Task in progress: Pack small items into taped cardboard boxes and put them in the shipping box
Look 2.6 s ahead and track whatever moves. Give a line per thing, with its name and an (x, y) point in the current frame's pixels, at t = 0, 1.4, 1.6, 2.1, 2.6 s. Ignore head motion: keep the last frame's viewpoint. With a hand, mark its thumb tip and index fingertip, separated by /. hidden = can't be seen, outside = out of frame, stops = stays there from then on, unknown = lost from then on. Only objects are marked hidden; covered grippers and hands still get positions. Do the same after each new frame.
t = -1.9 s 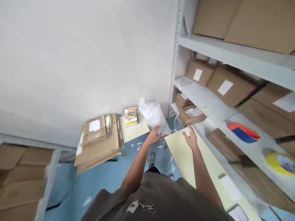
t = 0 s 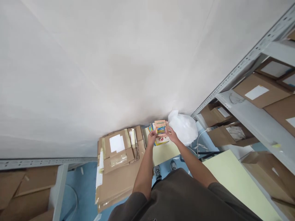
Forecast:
small peach picture book: (160, 128) outside outside outside outside
left hand: (159, 132)/(158, 132) outside outside outside outside
right hand: (165, 133)/(166, 126) outside outside outside outside

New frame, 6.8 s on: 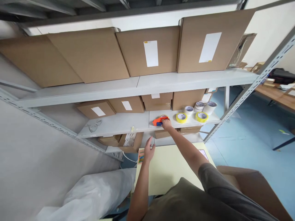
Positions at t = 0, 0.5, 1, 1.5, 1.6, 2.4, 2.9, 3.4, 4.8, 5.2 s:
orange and blue tape dispenser: (160, 121) (178, 141) (197, 168) (204, 173) stops
translucent white wrapping sheet: hidden hidden hidden hidden hidden hidden (75, 214) outside (160, 170) (165, 172)
left hand: (154, 143)/(152, 136) (159, 150)/(159, 144) (172, 164)/(172, 157) (168, 171)/(166, 164) (162, 173)/(160, 165) outside (72, 220)/(72, 218) outside (145, 170)/(143, 172) (152, 172)/(151, 173)
right hand: (162, 125)/(162, 121) (179, 147)/(180, 143) (200, 173)/(199, 171) (194, 166)/(194, 166) (186, 162)/(185, 161) (89, 197)/(86, 189) (90, 204)/(89, 194) (65, 208)/(67, 206) (176, 164)/(180, 170) (182, 167)/(181, 169)

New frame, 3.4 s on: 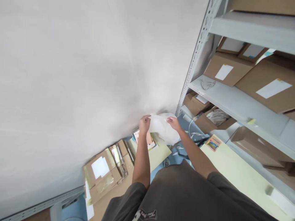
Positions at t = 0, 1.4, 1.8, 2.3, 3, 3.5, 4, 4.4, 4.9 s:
small peach picture book: (214, 144) (214, 144) (214, 144) (214, 144) (214, 139) (216, 140) (219, 160) (217, 159) (219, 157)
translucent white wrapping sheet: (159, 125) (234, 173) (225, 173) (221, 172) (224, 173) (224, 173) (224, 173) (226, 175) (225, 171)
left hand: (149, 118)/(151, 117) (226, 159)/(220, 157) (216, 161)/(214, 159) (213, 168)/(217, 162) (209, 144)/(208, 140) (214, 142)/(213, 143) (211, 159)/(210, 157) (211, 157)/(208, 153) (214, 157)/(214, 157)
right hand: (166, 121)/(165, 120) (263, 194)/(264, 202) (252, 195)/(249, 194) (231, 188)/(234, 183) (209, 147)/(210, 143) (216, 148)/(217, 145) (221, 164)/(220, 163) (215, 168)/(215, 161) (214, 162)/(214, 158)

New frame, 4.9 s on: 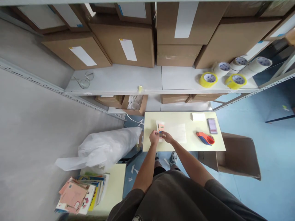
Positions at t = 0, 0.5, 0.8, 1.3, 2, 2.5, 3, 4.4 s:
small peach picture book: (161, 130) (167, 130) (167, 130) (165, 129) (173, 129) (169, 130) (152, 123) (153, 124)
translucent white wrapping sheet: (172, 132) (173, 129) (172, 128) (168, 130) (174, 130) (169, 130) (152, 124) (153, 123)
left hand: (158, 133)/(158, 133) (173, 138)/(174, 135) (173, 140)/(175, 135) (161, 134)/(161, 134) (178, 134)/(176, 131) (167, 134)/(166, 132) (149, 126)/(149, 123) unknown
right hand: (161, 136)/(160, 133) (171, 131)/(172, 134) (173, 133)/(171, 131) (168, 133)/(167, 132) (183, 133)/(180, 132) (173, 132)/(171, 131) (155, 123)/(154, 123) (147, 160)/(142, 151)

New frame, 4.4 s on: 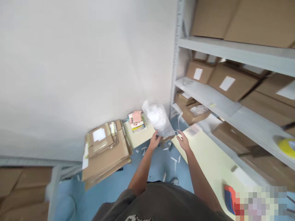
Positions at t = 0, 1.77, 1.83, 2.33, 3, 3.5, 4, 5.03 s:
small cardboard box with white label: (100, 138) (82, 142) (81, 141) (104, 128) (207, 146) (210, 137) (206, 142) (222, 152)
right hand: (177, 136)/(178, 130) (107, 141)/(111, 135) (107, 141)/(110, 136) (127, 133)/(129, 130) (213, 165)/(213, 159) (213, 156)/(215, 155) (203, 159)/(207, 158) (222, 168)/(222, 164)

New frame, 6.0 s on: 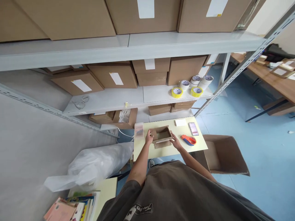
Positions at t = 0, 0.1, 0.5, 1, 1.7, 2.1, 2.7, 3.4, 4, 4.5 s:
orange and blue tape dispenser: (189, 140) (189, 140) (189, 140) (189, 140) (189, 140) (185, 137) (184, 134) (170, 137) (169, 135) (167, 131)
small cardboard box with white label: (161, 136) (162, 135) (161, 137) (160, 138) (164, 136) (165, 137) (166, 137) (163, 140) (166, 143) (166, 143)
left hand: (155, 135)/(151, 129) (155, 135)/(151, 129) (153, 135)/(153, 130) (153, 137)/(152, 133) (156, 134)/(152, 131) (157, 135)/(153, 132) (158, 135)/(153, 133) (158, 134)/(155, 131) (163, 133)/(163, 132) (161, 131)/(161, 129)
right hand: (169, 140)/(169, 133) (169, 141)/(169, 133) (167, 139)/(168, 135) (169, 136)/(170, 136) (181, 133)/(181, 129) (187, 139)/(188, 137) (185, 137)/(185, 135) (170, 138)/(171, 136) (171, 138)/(171, 136) (170, 135)/(171, 133)

